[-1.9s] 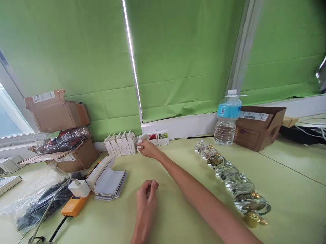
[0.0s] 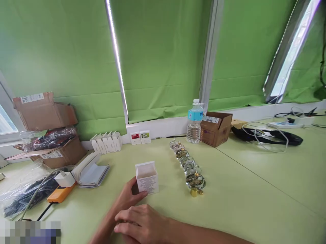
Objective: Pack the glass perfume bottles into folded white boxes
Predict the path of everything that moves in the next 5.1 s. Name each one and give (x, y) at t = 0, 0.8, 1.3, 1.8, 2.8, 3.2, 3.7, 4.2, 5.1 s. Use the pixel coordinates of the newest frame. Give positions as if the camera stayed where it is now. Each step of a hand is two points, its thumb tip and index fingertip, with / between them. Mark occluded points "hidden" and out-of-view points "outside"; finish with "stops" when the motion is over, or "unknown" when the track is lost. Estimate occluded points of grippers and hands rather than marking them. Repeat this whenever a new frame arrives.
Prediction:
white cardboard insert: (92, 172) (96, 170) (96, 170) (90, 164) (102, 171) (119, 182) (131, 178) (142, 181) (141, 201)
left hand: (148, 193)/(148, 183) (95, 169)/(94, 162) (93, 172)/(89, 163) (91, 173)/(91, 172) (83, 166)/(83, 165) (96, 173)/(96, 170) (114, 188)/(123, 183) (137, 185)/(130, 169) (121, 184)/(131, 174)
right hand: (122, 236)/(116, 230) (124, 236)/(119, 235) (124, 235)/(120, 234) (124, 235)/(121, 235) (125, 219)/(120, 210) (127, 208)/(125, 206) (138, 192)/(131, 187) (149, 196)/(145, 194) (147, 202)/(148, 195)

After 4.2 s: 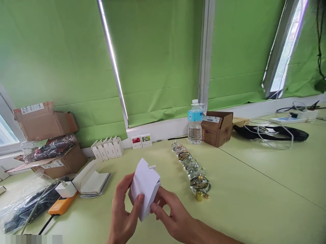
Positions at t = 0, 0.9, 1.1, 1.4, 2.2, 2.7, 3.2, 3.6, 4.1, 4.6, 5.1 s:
white printed perfume box: (153, 168) (153, 168) (153, 168) (153, 168) (158, 199) (160, 199) (160, 198) (159, 197) (158, 192) (157, 191) (145, 178)
white cardboard insert: (145, 188) (146, 208) (144, 212) (146, 214) (159, 173) (160, 172) (161, 175) (159, 176) (155, 184) (155, 183) (143, 171)
left hand: (139, 193)/(131, 176) (122, 193)/(133, 182) (122, 184)/(129, 177) (132, 181)/(132, 172) (148, 194)/(145, 186) (150, 196)/(145, 185) (150, 197)/(146, 186) (150, 196)/(146, 183) (150, 197)/(143, 178) (156, 203)/(153, 188) (146, 192)/(143, 183)
right hand: (152, 205)/(147, 202) (150, 211)/(152, 204) (150, 220)/(148, 201) (150, 213)/(151, 208) (170, 169)/(166, 166) (169, 169)/(167, 167) (167, 171)/(165, 169) (169, 173)/(167, 157) (170, 174)/(168, 159) (170, 173)/(165, 162) (179, 168)/(173, 159)

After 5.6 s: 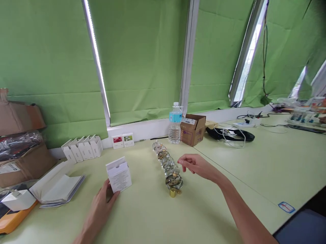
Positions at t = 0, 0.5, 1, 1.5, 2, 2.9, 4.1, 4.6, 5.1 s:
glass perfume bottle: (174, 181) (174, 181) (158, 191) (143, 197) (144, 197) (142, 199) (137, 204) stops
small gold spray nozzle: (179, 192) (179, 192) (178, 190) (177, 188) (176, 187) (163, 182) (140, 196) stops
left hand: (118, 190)/(115, 181) (114, 185)/(102, 171) (123, 197)/(126, 188) (138, 212)/(138, 188) (136, 207)/(138, 194) (137, 209)/(140, 195) (138, 212)/(142, 197) stops
right hand: (180, 163)/(179, 166) (179, 186)/(178, 183) (164, 196)/(165, 194) (154, 197)/(149, 189) (176, 188)/(177, 192) (164, 182)/(165, 185) (147, 197)/(139, 195) (146, 197)/(139, 197) (145, 199)/(139, 194)

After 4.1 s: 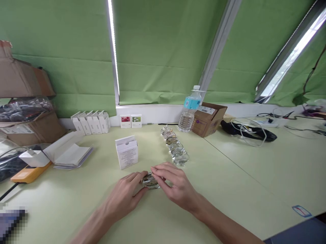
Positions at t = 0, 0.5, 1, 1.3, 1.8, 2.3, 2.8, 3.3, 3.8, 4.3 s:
gold perfume cap: hidden hidden hidden hidden hidden (181, 180) (166, 168) (157, 169) (153, 172) (152, 172)
right hand: (157, 176)/(149, 173) (156, 176)/(149, 175) (155, 178)/(149, 172) (154, 179)/(149, 174) (162, 173)/(157, 166) (179, 183)/(181, 183) (163, 172)/(162, 165) (156, 173)/(152, 163) (158, 174)/(152, 162) (157, 175)/(153, 173)

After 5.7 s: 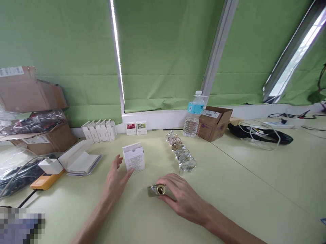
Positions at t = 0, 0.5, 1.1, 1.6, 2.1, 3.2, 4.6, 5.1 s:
white printed perfume box: (134, 159) (149, 171) (152, 177) (151, 179) (151, 180) (154, 182) (154, 175) (152, 174)
white cardboard insert: (133, 152) (149, 173) hidden hidden hidden hidden (154, 181) (152, 174)
glass perfume bottle: (158, 191) (159, 192) (164, 184) (160, 188) (158, 187) (157, 187) (152, 177) (151, 171)
gold perfume cap: (161, 190) (174, 195) (180, 190) (173, 193) (169, 191) (169, 192) (159, 176) (155, 171)
left hand: (131, 167)/(121, 155) (136, 176)/(139, 167) (142, 182)/(146, 173) (142, 184)/(147, 175) (142, 184)/(148, 175) (141, 185)/(147, 175) (144, 185)/(148, 173) (142, 182)/(146, 172)
right hand: (160, 195)/(157, 187) (167, 199)/(163, 184) (174, 190)/(170, 177) (168, 193)/(162, 183) (165, 195)/(161, 184) (164, 197)/(162, 192) (173, 187)/(165, 180) (169, 189)/(163, 171)

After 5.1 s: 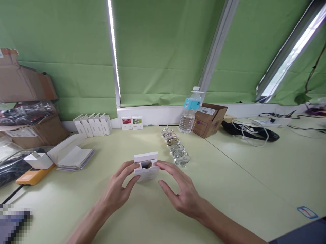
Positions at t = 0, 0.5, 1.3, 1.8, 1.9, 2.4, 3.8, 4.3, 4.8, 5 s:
white printed perfume box: (146, 168) (149, 174) (148, 176) (149, 176) (149, 177) (149, 177) (147, 179) (148, 179) (146, 175) (145, 174)
left hand: (136, 176)/(141, 167) (137, 180)/(141, 164) (137, 179)/(142, 173) (138, 179)/(141, 167) (137, 178)/(144, 171) (138, 177)/(147, 172) (137, 178)/(145, 168) (142, 187)/(143, 162) (141, 176)/(144, 171) (140, 175)/(142, 169)
right hand: (163, 183)/(158, 166) (163, 178)/(156, 162) (162, 186)/(160, 169) (164, 176)/(157, 166) (163, 175)/(157, 165) (163, 173)/(156, 164) (150, 203)/(157, 157) (151, 198)/(146, 173) (154, 186)/(153, 161) (151, 185)/(151, 160)

